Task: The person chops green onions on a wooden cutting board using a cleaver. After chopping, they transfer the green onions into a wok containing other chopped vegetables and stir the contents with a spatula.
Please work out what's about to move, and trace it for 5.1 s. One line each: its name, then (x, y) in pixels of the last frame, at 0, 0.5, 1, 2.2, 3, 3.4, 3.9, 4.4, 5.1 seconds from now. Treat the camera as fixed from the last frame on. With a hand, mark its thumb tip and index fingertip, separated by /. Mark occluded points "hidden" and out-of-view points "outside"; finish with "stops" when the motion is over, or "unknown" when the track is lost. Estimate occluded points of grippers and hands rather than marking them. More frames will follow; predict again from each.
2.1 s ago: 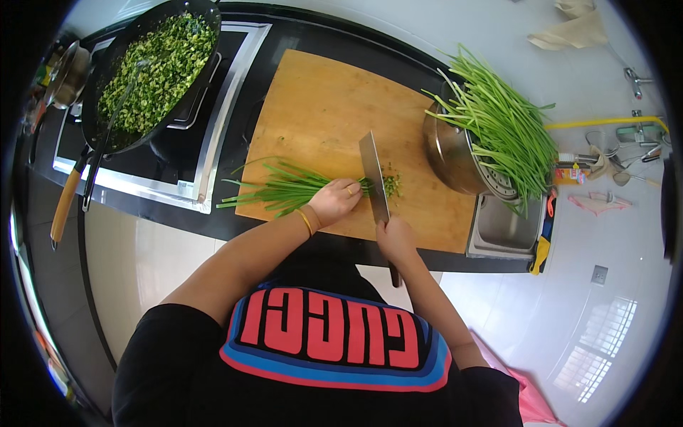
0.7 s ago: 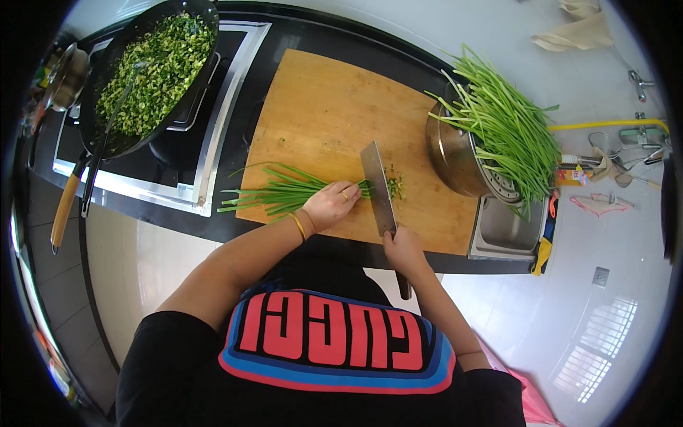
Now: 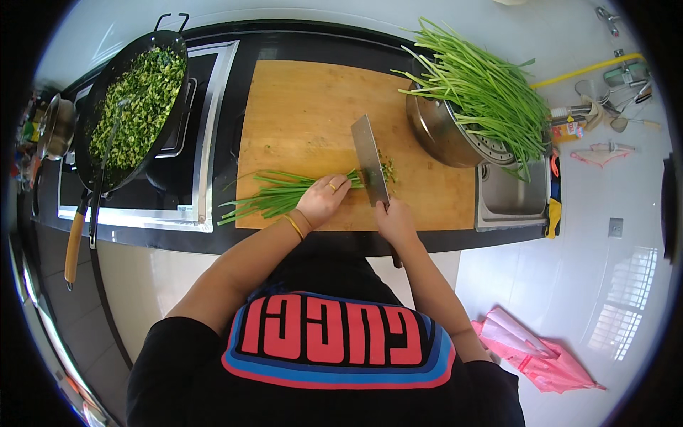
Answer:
steel cleaver with dark handle: (371, 169) (370, 184) (359, 159) (348, 165) (352, 170) (362, 176) (351, 165) (362, 182) (344, 159)
left hand: (339, 194)/(349, 182) (345, 190)/(349, 185) (346, 190)/(347, 188) (339, 195)/(342, 187) (339, 192)/(342, 187) (337, 189)/(340, 185) (339, 191)/(340, 187) (338, 189)/(340, 184) (334, 188)/(335, 184)
right hand: (379, 202)/(382, 208) (383, 221)/(387, 224) (366, 197)/(370, 203) (357, 201)/(363, 208) (363, 209)/(368, 215) (377, 213)/(381, 219) (364, 207)/(371, 215) (375, 219)/(381, 226) (355, 194)/(362, 200)

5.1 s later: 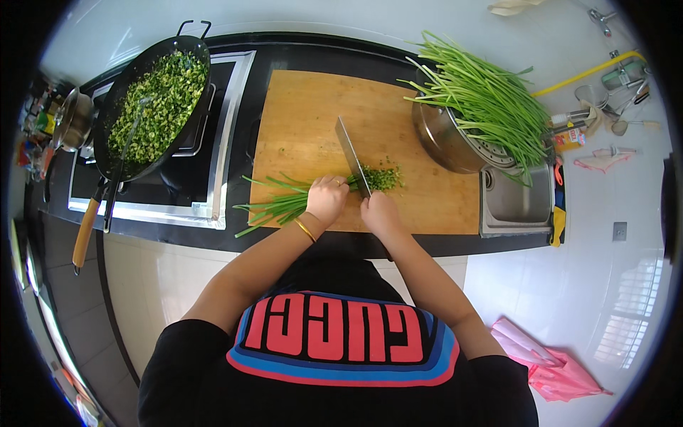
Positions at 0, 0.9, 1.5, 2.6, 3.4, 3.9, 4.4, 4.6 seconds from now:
steel cleaver with dark handle: (354, 164) (362, 178) (367, 188) (361, 186) (356, 176) (356, 164) (352, 179) (346, 161)
right hand: (364, 199)/(371, 204) (377, 214)/(382, 220) (382, 221)/(389, 229) (377, 218)/(383, 221) (369, 211)/(374, 215) (368, 198)/(372, 201) (367, 216)/(373, 221) (360, 197)/(365, 201)

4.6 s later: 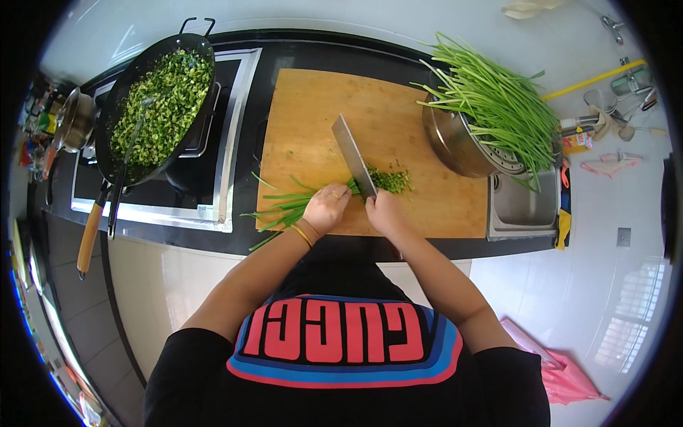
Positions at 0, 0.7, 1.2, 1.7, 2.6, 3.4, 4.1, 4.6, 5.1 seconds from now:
steel cleaver with dark handle: (355, 163) (355, 164) (389, 151) (374, 187) (363, 171) (362, 162) (353, 166) (363, 167) (373, 182)
right hand: (369, 200)/(374, 205) (367, 201)/(372, 207) (398, 188)/(401, 197) (395, 218)/(401, 222) (381, 208)/(387, 214) (376, 197)/(381, 205) (369, 199)/(375, 204) (380, 202)/(387, 207) (393, 217)/(399, 224)

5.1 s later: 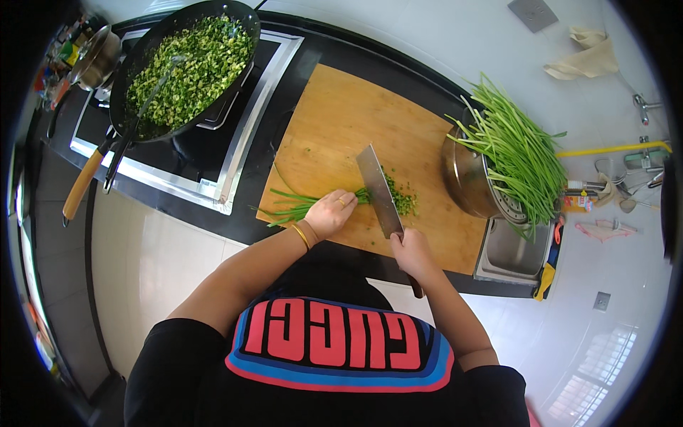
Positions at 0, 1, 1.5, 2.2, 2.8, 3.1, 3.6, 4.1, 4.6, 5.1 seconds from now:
steel cleaver with dark handle: (381, 197) (377, 199) (372, 195) (368, 198) (376, 182) (379, 193) (369, 178) (378, 200) (375, 197) (378, 181)
right hand: (392, 236)/(396, 244) (388, 236)/(393, 244) (380, 232)/(386, 242) (376, 235)/(380, 243) (379, 217)/(382, 225) (389, 230)/(393, 238) (377, 216)/(381, 222) (387, 233)/(393, 241) (390, 234)/(395, 242) (384, 217)/(389, 225)

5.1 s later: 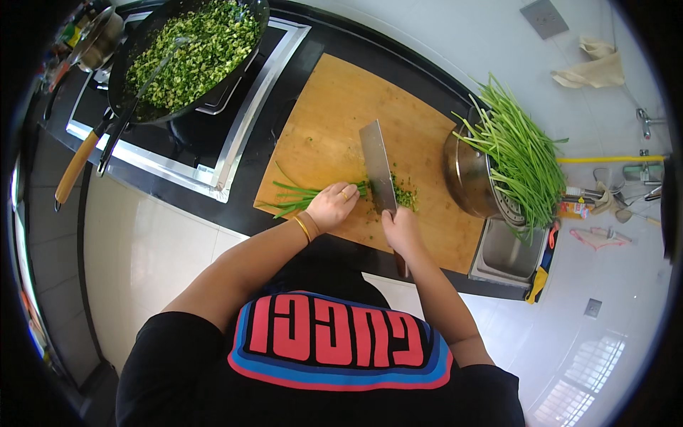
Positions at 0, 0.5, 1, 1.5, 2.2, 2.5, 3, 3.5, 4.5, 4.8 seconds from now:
steel cleaver with dark handle: (379, 175) (361, 166) (369, 170) (369, 192) (364, 181) (370, 175) (347, 173) (382, 184) (395, 192) (394, 192)
bunch of green onions: (315, 199) (312, 199) (312, 197) (310, 200) (309, 199) (309, 197) (305, 200) (316, 191) (333, 195) (331, 195)
left hand: (352, 202)/(357, 193) (351, 204)/(355, 197) (346, 201)/(349, 195) (346, 204)/(350, 197) (346, 203)/(351, 198) (345, 202)/(349, 196) (344, 204)/(346, 200) (350, 194)/(356, 189) (331, 187)/(332, 176) (334, 182)/(338, 172)
right hand: (383, 212)/(388, 220) (368, 204)/(374, 211) (376, 206)/(380, 207) (381, 226)/(384, 229) (374, 218)/(378, 220) (378, 213)/(381, 215) (358, 213)/(364, 211) (385, 219)/(388, 222) (395, 234)/(395, 236) (393, 235)/(394, 237)

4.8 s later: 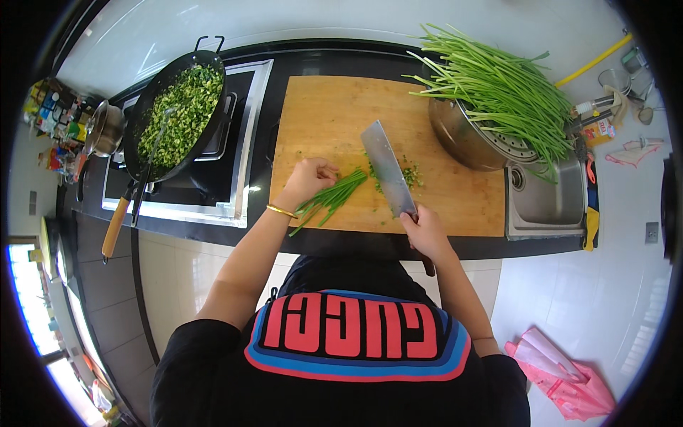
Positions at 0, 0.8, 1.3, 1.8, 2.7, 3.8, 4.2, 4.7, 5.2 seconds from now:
steel cleaver with dark handle: (391, 174) (374, 182) (356, 195) (337, 187) (399, 172) (386, 190) (386, 180) (385, 174) (380, 173)
bunch of green onions: (334, 195) (336, 193) (337, 193) (330, 191) (345, 184) (342, 194) stops
left hand: (333, 183)/(334, 173) (340, 201)/(335, 183) (338, 201)/(338, 197) (323, 202)/(325, 198) (357, 190)/(357, 175) (357, 196)/(359, 188) stops
right hand: (402, 215)/(406, 217) (392, 219)/(398, 221) (381, 227)/(387, 231) (363, 215)/(369, 215) (408, 215)/(410, 215) (402, 223)/(407, 225) (402, 215)/(408, 219) (395, 209)/(401, 214) (393, 208)/(399, 211)

